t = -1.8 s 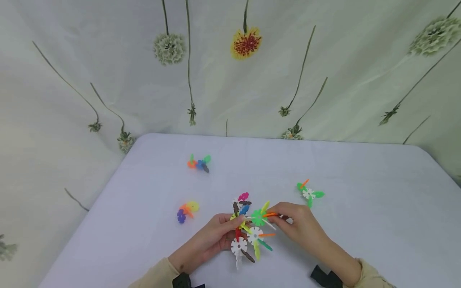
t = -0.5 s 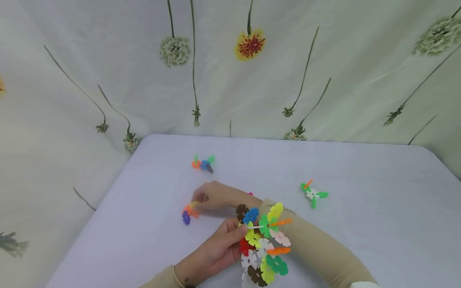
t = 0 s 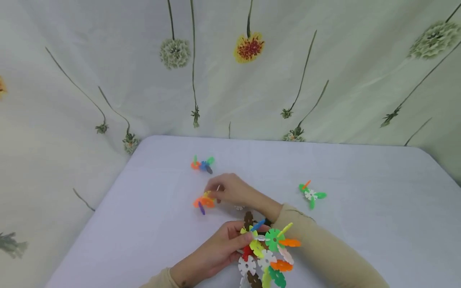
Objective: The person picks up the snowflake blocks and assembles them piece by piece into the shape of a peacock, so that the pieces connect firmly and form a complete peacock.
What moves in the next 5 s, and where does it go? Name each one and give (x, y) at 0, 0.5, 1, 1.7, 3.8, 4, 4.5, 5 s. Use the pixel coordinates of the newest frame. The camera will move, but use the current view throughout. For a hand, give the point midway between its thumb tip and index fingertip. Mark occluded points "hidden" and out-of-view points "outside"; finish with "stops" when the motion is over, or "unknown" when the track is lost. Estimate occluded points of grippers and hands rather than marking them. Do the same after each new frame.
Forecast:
large multicolored snowflake block assembly: (265, 251) (253, 256) (251, 255) (251, 258) (229, 254) (230, 264) (238, 265) (240, 268)
orange, yellow and purple snowflake cluster: (205, 202) (280, 227) (279, 231) (277, 234) (246, 227) (249, 244) (262, 247) (265, 251)
white, pink and brown snowflake cluster: (245, 200) (245, 200) (245, 200) (245, 200) (245, 200) (245, 201) (257, 223) (256, 228)
left hand: (251, 232) (248, 237) (246, 238) (248, 240) (222, 238) (223, 250) (233, 251) (234, 252)
right hand: (200, 196) (272, 217) (269, 222) (265, 225) (259, 208) (245, 205) (254, 220) (252, 229)

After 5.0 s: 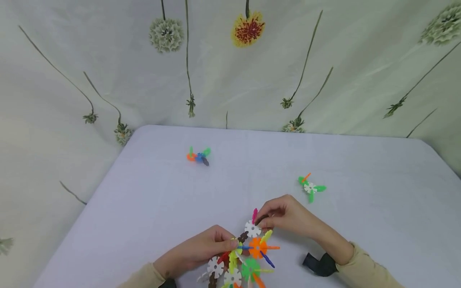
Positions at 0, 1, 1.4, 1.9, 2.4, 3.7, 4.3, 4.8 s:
large multicolored snowflake block assembly: (236, 263) (245, 242) (247, 230) (245, 209) (254, 205) (247, 207) stops
orange, yellow and purple snowflake cluster: (262, 247) (266, 233) (268, 223) hidden hidden hidden hidden hidden
white, pink and brown snowflake cluster: (254, 225) (259, 213) (263, 204) hidden hidden hidden hidden hidden
green, white and orange snowflake cluster: (310, 187) (310, 187) (310, 187) (310, 187) (310, 187) (310, 187) (310, 187) (319, 208)
left hand: (231, 247) (233, 230) (226, 223) (231, 210) (239, 211) (236, 200) (235, 202) (239, 201)
right hand: (249, 224) (254, 211) (257, 203) (264, 181) (253, 202) (305, 159) (290, 182) (301, 198)

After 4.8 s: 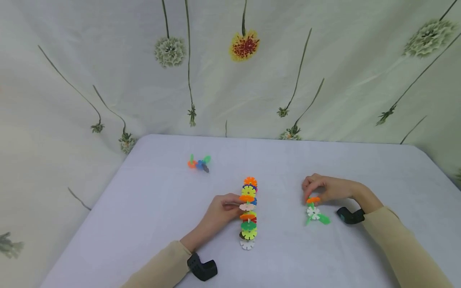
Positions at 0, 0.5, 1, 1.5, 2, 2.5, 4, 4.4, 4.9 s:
large multicolored snowflake block assembly: (249, 212) (249, 212) (248, 212) (248, 212) (248, 214) (249, 212) (262, 207) stops
green, white and orange snowflake cluster: (314, 211) (298, 199) (273, 211) (269, 212) (268, 213) (265, 213) (275, 214) stops
blue, orange, green and brown snowflake cluster: (200, 164) (200, 164) (200, 164) (200, 164) (200, 164) (200, 164) (200, 164) (207, 178) (239, 207)
left hand: (238, 206) (237, 206) (237, 206) (237, 206) (237, 208) (238, 205) (182, 165) (192, 175) (227, 201)
right hand: (299, 202) (292, 193) (267, 205) (263, 207) (261, 208) (258, 206) (257, 202) stops

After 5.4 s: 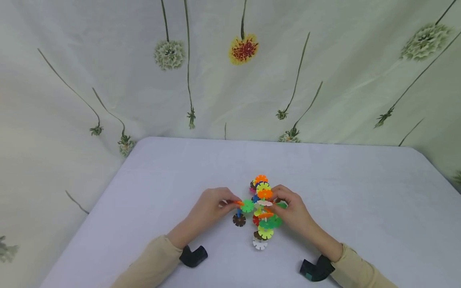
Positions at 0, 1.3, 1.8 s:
left hand: (231, 205) (236, 206) (231, 190)
right hand: (259, 205) (257, 205) (268, 201)

